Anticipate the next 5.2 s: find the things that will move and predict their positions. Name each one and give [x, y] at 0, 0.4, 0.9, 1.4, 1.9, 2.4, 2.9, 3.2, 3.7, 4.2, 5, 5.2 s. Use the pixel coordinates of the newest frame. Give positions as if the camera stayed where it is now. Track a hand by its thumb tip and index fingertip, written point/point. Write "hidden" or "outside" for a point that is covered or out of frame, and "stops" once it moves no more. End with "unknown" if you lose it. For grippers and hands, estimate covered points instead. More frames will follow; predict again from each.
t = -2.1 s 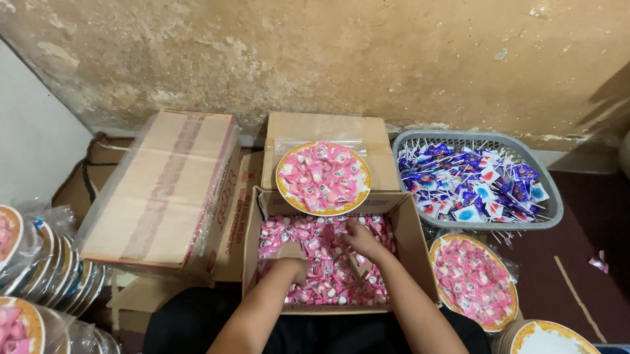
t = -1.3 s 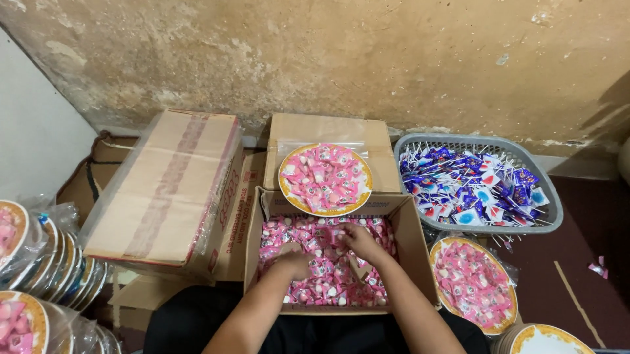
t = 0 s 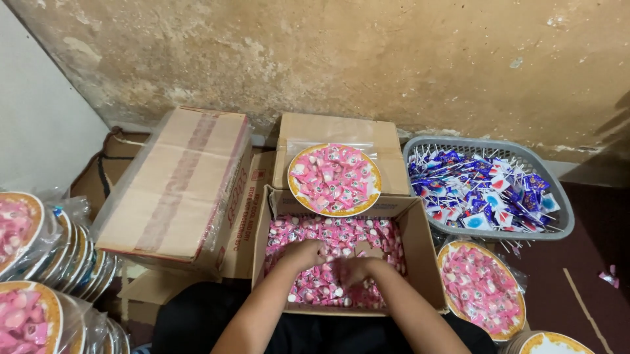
left hand: [324, 260]/[324, 258] [321, 233]/[323, 220] [340, 260]/[345, 249] [344, 220]/[341, 197] [358, 219]/[355, 201] [319, 280]/[318, 264] [318, 256]/[327, 247] [314, 258]/[320, 254] [315, 261]/[315, 260] [324, 257]/[317, 251] [328, 253]/[331, 248] [348, 253]/[357, 243]
right hand: [337, 290]/[339, 282] [343, 274]/[340, 266] [345, 276]/[345, 270] [347, 271]/[341, 266] [350, 271]/[344, 270] [342, 260]/[349, 264] [347, 254]/[335, 248] [330, 245]/[320, 240] [338, 209]/[332, 198] [343, 261]/[338, 246] [352, 264]/[349, 262] [349, 263]/[351, 263]

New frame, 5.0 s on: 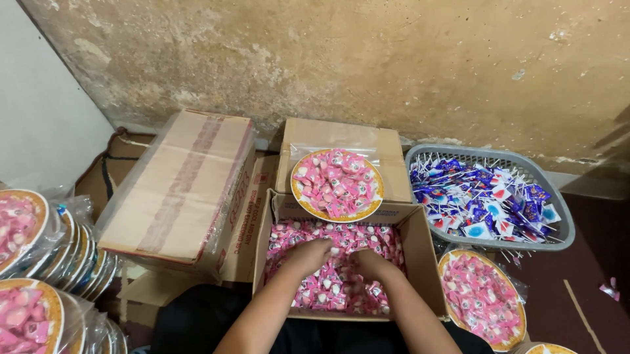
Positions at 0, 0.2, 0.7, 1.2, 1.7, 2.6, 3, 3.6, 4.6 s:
left hand: [330, 259]/[334, 254] [351, 259]/[360, 250] [340, 224]/[346, 211] [356, 264]/[355, 262] [321, 296]/[331, 280] [321, 264]/[323, 252] [319, 261]/[320, 247] [309, 255]/[311, 242] [317, 191]/[305, 170]
right hand: [354, 270]/[350, 268] [350, 269]/[352, 269] [357, 269]/[352, 264] [355, 269]/[352, 260] [356, 262]/[353, 269] [352, 213]/[352, 207] [384, 226]/[380, 217] [338, 288]/[330, 278] [342, 250]/[325, 242]

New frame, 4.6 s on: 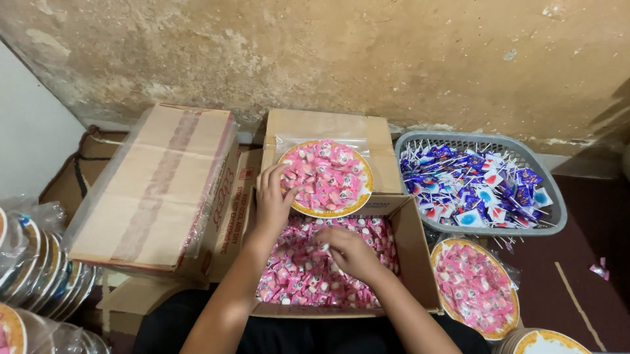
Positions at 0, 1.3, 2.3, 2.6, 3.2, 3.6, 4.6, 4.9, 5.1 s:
yellow-rimmed plate of pink candies: [325, 178] [331, 179] [328, 182] [332, 180] [334, 186] [333, 188] [332, 183] [336, 184] [343, 180]
clear plastic bag: [323, 163] [322, 172] [320, 174] [322, 175] [326, 179] [324, 179] [315, 176] [321, 185] [340, 194]
left hand: [303, 187]/[289, 166] [304, 212]/[285, 196] [310, 202]/[303, 195] [321, 211]/[314, 196] [293, 204]/[284, 191] [292, 210]/[292, 207] [324, 229]/[325, 219] [341, 241]/[344, 237] [347, 258]/[350, 251]
right hand: [331, 248]/[313, 241] [354, 205]/[366, 189] [350, 208]/[361, 199] [352, 206]/[363, 198] [351, 213]/[366, 201] [356, 210]/[371, 197] [346, 210]/[360, 196] [344, 210]/[358, 196] [350, 208]/[362, 193]

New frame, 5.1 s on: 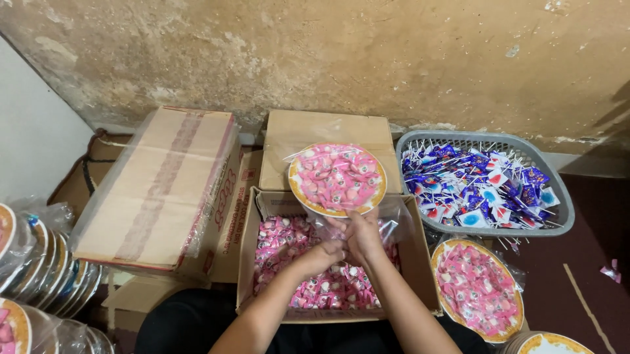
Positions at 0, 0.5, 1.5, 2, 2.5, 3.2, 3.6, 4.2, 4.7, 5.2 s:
yellow-rimmed plate of pink candies: [337, 179] [343, 176] [317, 160] [280, 147] [302, 165] [302, 165] [302, 165] [302, 165] [323, 172] [402, 184]
clear plastic bag: [341, 194] [348, 202] [341, 190] [319, 187] [323, 193] [329, 210] [329, 206] [328, 191] [328, 189] [346, 199]
left hand: [347, 258]/[350, 251] [293, 204]/[327, 215] [312, 224]/[320, 210] [309, 233]/[320, 224] [300, 213]/[310, 204] [281, 225]/[285, 221] [279, 209]/[285, 210] [282, 221]/[285, 219] [290, 214]/[303, 223] [281, 216]/[309, 206]
right hand: [349, 207]/[362, 193] [352, 207]/[368, 193] [342, 187]/[354, 174] [317, 177]/[332, 160] [424, 202]/[418, 210] [390, 225]/[387, 222] [379, 204]/[378, 203] [384, 207]/[386, 206] [362, 199]/[368, 188] [375, 221]/[390, 205]

